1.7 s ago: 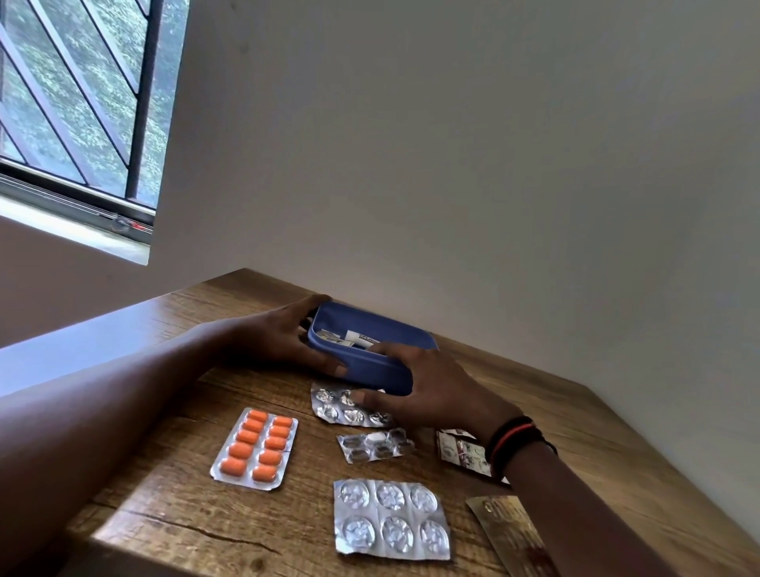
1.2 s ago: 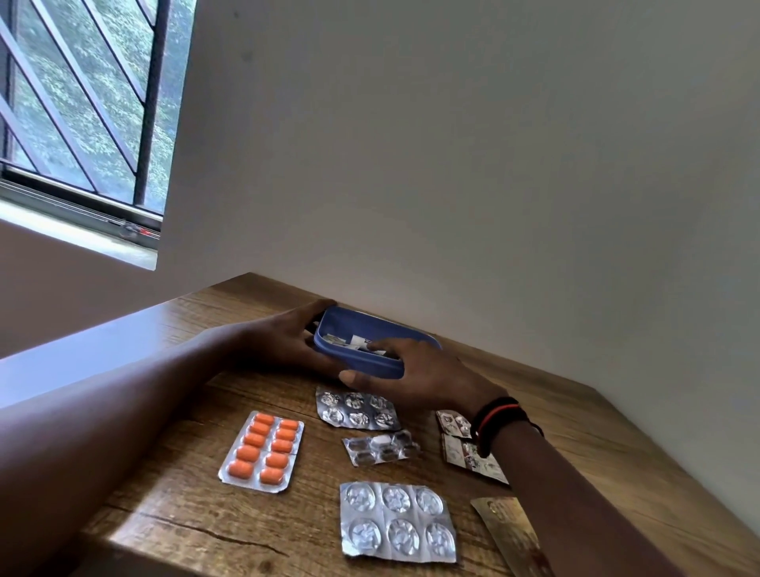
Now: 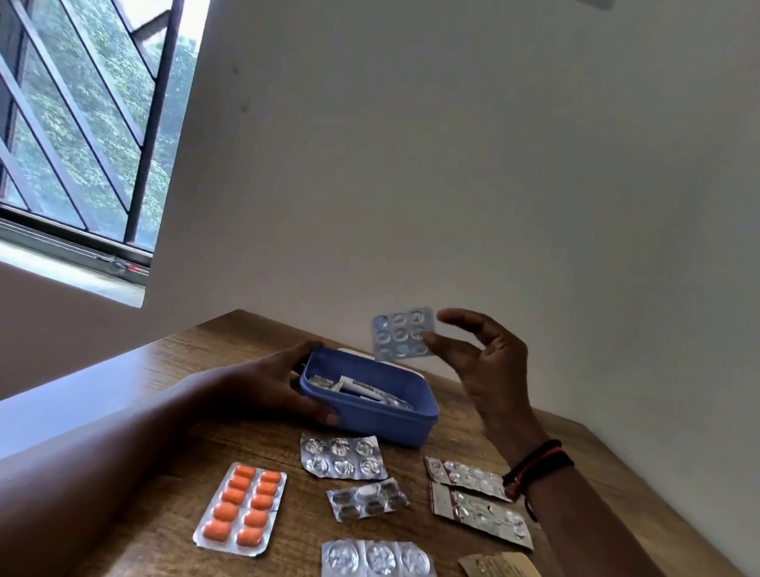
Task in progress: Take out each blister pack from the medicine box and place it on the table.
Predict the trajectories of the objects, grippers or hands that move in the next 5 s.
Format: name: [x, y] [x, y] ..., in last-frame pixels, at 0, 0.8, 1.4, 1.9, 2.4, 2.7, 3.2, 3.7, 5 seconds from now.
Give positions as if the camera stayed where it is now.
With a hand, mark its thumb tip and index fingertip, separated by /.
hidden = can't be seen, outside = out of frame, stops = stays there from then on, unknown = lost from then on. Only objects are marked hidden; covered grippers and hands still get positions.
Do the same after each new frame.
blue plastic medicine box: [369, 396] [367, 397] [360, 390] [361, 387] [357, 381] [359, 382] [359, 384] [364, 388] [363, 390]
blue blister pack with silver back: [404, 333] [427, 337] [464, 430] [457, 445] stops
small silver and red blister piece: hidden hidden hidden hidden hidden hidden hidden [406, 364] [504, 420]
left hand: [338, 418]/[339, 351] [337, 418]/[339, 351] [332, 412]/[332, 360] [330, 416]/[328, 341] [331, 418]/[331, 333] [330, 419]/[332, 335] [328, 417]/[328, 339] [329, 417]/[331, 340] [332, 414]/[337, 356]
right hand: [428, 344]/[439, 320] [451, 349]/[442, 338] [480, 429]/[478, 416] [413, 376]/[418, 364] [349, 415]/[363, 395] [376, 395]/[378, 393] [372, 396]/[380, 403] [419, 362]/[418, 354] [508, 407]/[502, 403]

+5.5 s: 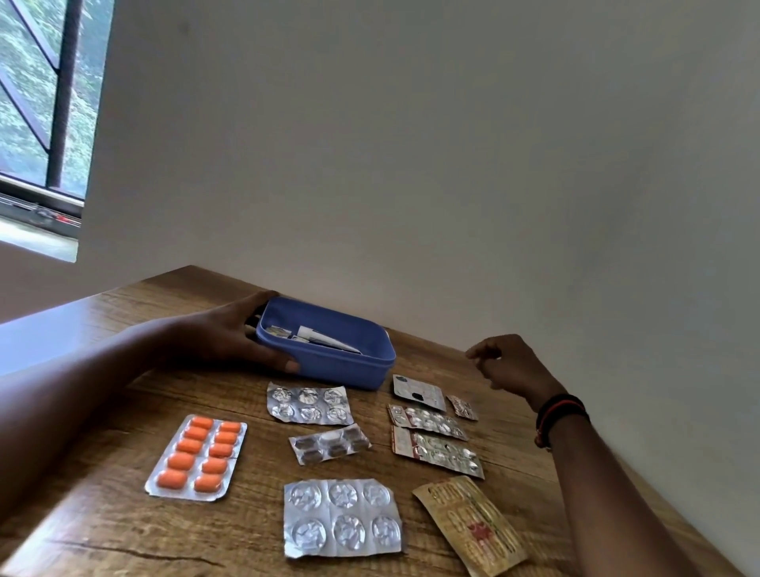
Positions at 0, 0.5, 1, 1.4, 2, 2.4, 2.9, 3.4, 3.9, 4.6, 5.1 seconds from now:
small single-pill silver blister piece: hidden hidden hidden hidden [361, 308] [354, 312] [430, 319] [497, 440] [496, 446] stops
left hand: [295, 365]/[300, 312] [290, 371]/[295, 294] [292, 368]/[297, 297] [293, 367]/[299, 298] [293, 366]/[298, 299] [293, 368]/[295, 295] [294, 368]/[296, 297] [294, 368]/[302, 308] [292, 368]/[295, 301] stops
right hand: [482, 362]/[467, 359] [318, 372]/[329, 346] [329, 378]/[337, 355] [335, 374]/[344, 366] [369, 322]/[380, 292] [374, 318]/[370, 312] [436, 330]/[428, 304] [508, 431]/[491, 421] [480, 379]/[474, 375] [320, 381]/[332, 363] [334, 370]/[339, 337]

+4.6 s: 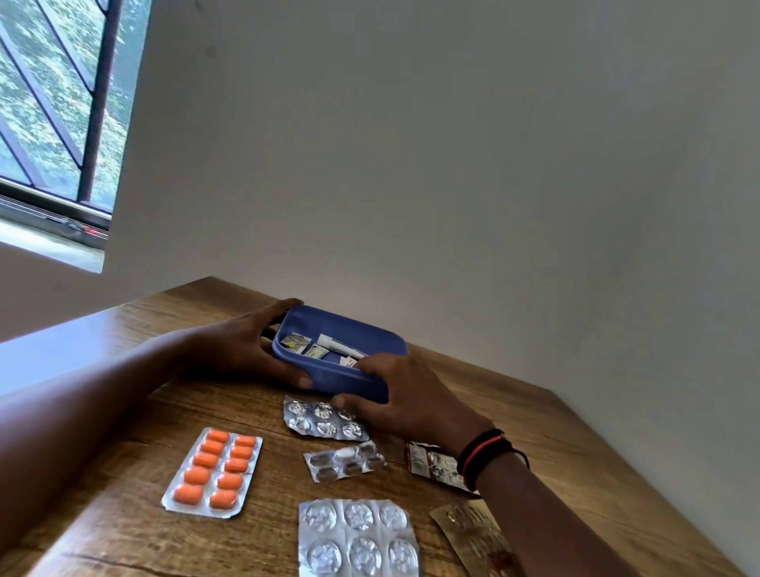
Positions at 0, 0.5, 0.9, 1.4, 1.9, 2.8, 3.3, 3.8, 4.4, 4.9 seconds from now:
blue plastic medicine box: [340, 350] [338, 351] [337, 354] [341, 356] [344, 358] [334, 341] [325, 354] [341, 352] stops
narrow gold blister strip: hidden hidden hidden [354, 350] [391, 321] [274, 391] [211, 410] stops
right hand: [335, 395]/[347, 377] [349, 384]/[355, 350] [355, 368]/[358, 352] [367, 359]/[386, 318] [396, 336]/[400, 308] [287, 396]/[283, 380] [326, 347]/[313, 331] [330, 395]/[331, 357] [322, 397]/[329, 363] [314, 387]/[333, 355]

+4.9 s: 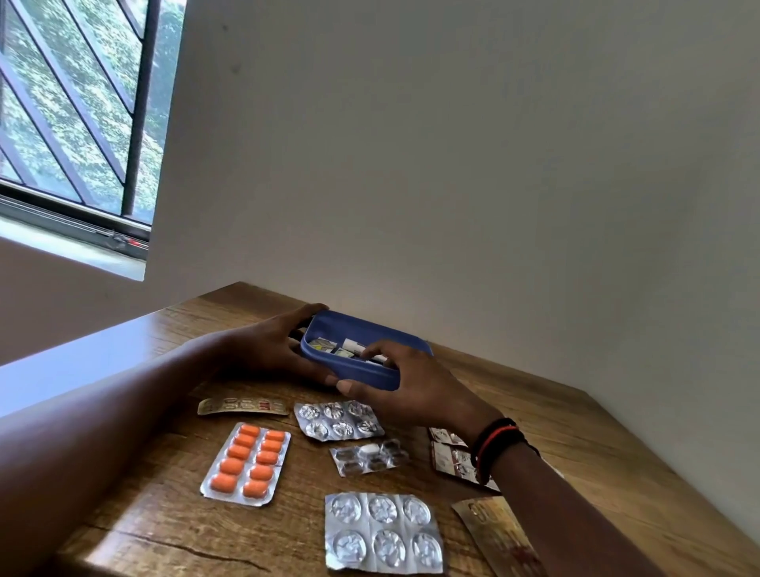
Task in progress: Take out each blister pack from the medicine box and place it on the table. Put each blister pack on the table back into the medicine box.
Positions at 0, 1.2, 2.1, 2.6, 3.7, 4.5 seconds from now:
blue plastic medicine box: [365, 349] [363, 354] [336, 336] [337, 339] [340, 345] [342, 344]
small white printed blister pack: hidden [409, 309] [405, 376] [396, 400] stops
large gold blister pack: [499, 537] [499, 537] [499, 537] [499, 537] [518, 473] [507, 411]
left hand: [332, 378]/[332, 307] [333, 375]/[325, 316] [320, 358]/[303, 308] [317, 359]/[305, 310] [320, 368]/[311, 316] [320, 367]/[315, 315]
right hand: [338, 385]/[356, 354] [407, 320]/[414, 303] [409, 380]/[403, 373] [412, 378]/[400, 370] [509, 498]/[530, 444] [532, 455]/[537, 430]

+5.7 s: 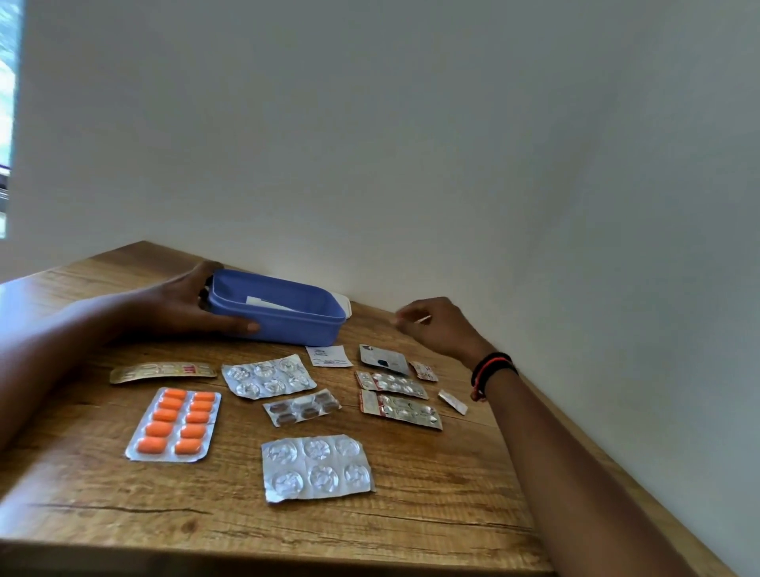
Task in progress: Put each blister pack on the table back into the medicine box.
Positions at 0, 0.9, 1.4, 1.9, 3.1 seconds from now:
blue blister pack with silver back: [384, 359] [367, 279] [323, 276] hidden hidden
small white printed blister pack: [328, 356] [328, 356] [328, 356] [328, 356] [370, 336]
right hand: [391, 323]/[395, 320] [384, 296]/[388, 290] [348, 292]/[351, 284] [333, 297]/[330, 288] [374, 341]/[382, 331]

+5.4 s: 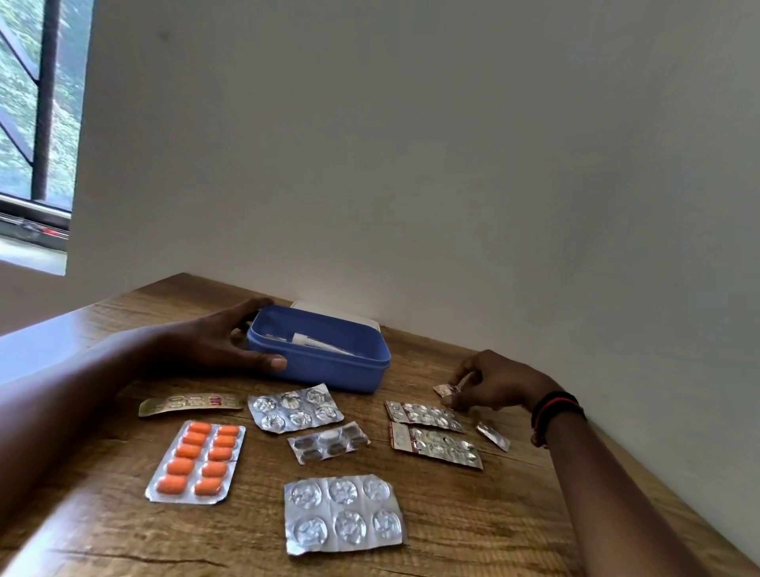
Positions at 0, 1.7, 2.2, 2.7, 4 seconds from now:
small single-pill silver blister piece: [493, 435] [493, 435] [493, 437] [477, 408] [367, 333]
right hand: [442, 402]/[449, 386] [386, 341]/[380, 324] [495, 446]/[484, 416] [474, 419]/[471, 397] [379, 340]/[372, 329]

